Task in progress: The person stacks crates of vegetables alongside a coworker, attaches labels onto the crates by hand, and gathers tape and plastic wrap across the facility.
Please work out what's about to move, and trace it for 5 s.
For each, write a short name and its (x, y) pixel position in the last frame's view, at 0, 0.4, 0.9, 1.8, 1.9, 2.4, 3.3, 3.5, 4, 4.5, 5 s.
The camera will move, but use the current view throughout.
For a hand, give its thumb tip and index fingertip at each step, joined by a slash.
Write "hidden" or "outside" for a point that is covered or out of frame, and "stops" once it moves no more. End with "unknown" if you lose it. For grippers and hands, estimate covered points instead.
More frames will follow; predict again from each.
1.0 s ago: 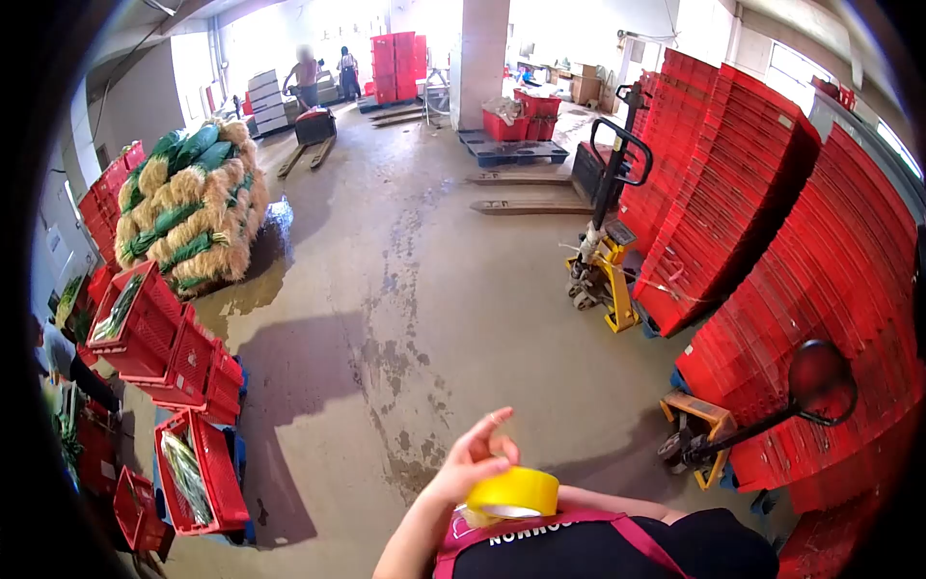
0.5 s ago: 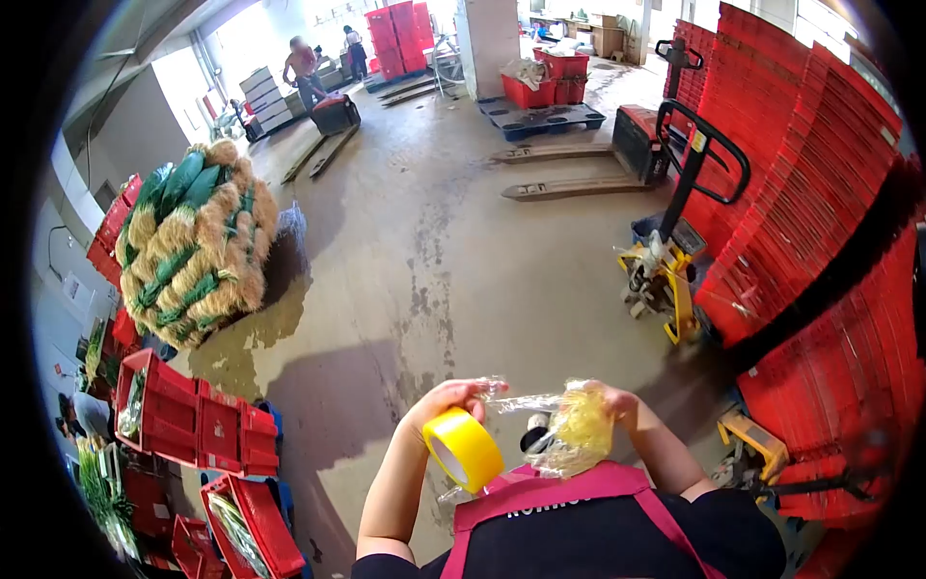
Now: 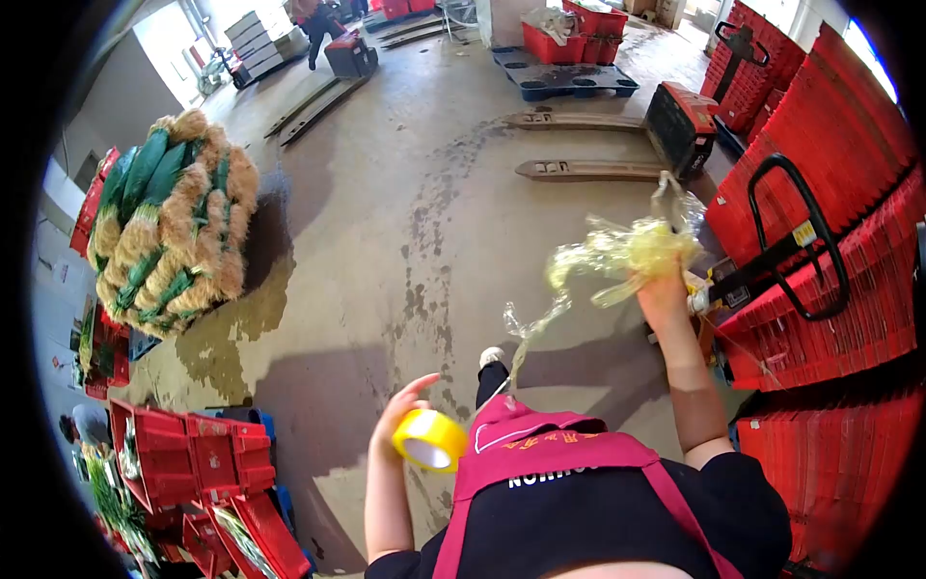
yellow tape roll: (430, 440) (505, 234) (551, 111) (565, 7) (570, 11) (592, 17) outside outside (576, 9) (596, 11) (603, 11)
crumpled wad of yellowish clear tape: (641, 252) (547, 68) (591, 23) outside outside outside outside outside outside outside outside
left hand: (418, 392)/(432, 374) (520, 198)/(519, 193) (575, 106)/(571, 103) outside/(572, 3) (566, 4)/(573, 7) (587, 9)/(589, 14) outside outside (567, 6)/(565, 8) (586, 7)/(585, 10) (594, 7)/(593, 10)
right hand: (677, 251)/(653, 236) (600, 173)/(588, 173) (585, 120)/(583, 129) (571, 41)/(576, 40) (570, 42)/(570, 43) (624, 21)/(621, 19) outside outside outside outside outside

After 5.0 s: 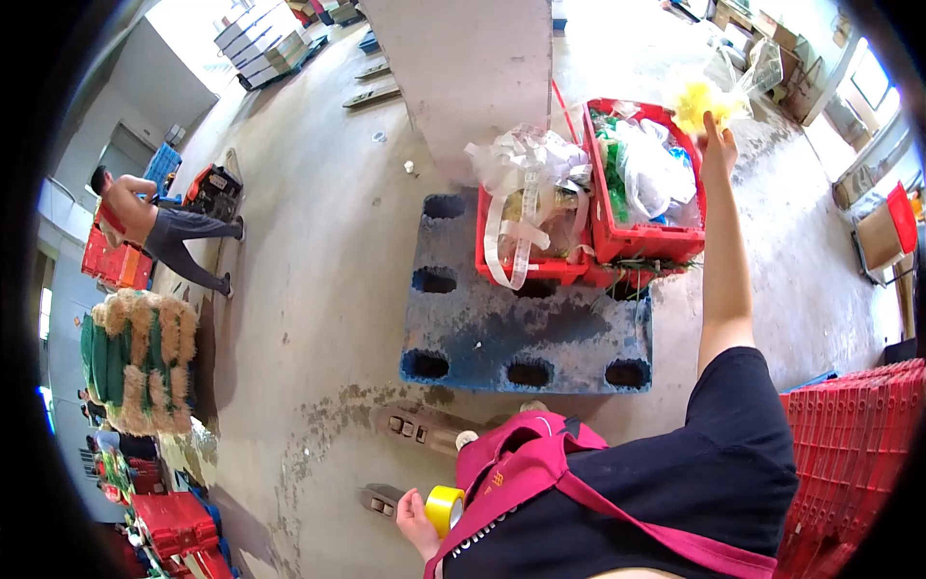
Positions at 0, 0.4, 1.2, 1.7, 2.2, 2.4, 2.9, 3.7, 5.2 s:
yellow tape roll: (446, 511) (452, 515) (465, 535) (366, 560) (294, 578) outside (235, 572) (178, 524) outside
crumpled wad of yellowish clear tape: (706, 106) (689, 123) (653, 238) (638, 277) hidden hidden hidden hidden hidden
left hand: (415, 497)/(417, 493) (422, 500)/(423, 496) (469, 530)/(456, 518) outside/(346, 571) outside outside outside (179, 533)/(178, 534) outside
right hand: (704, 116)/(707, 121) (707, 116)/(699, 108) (646, 260)/(651, 258) (493, 429)/(487, 419) (286, 567)/(285, 561) outside/(266, 578) (221, 559)/(222, 559) (174, 508)/(173, 508) outside

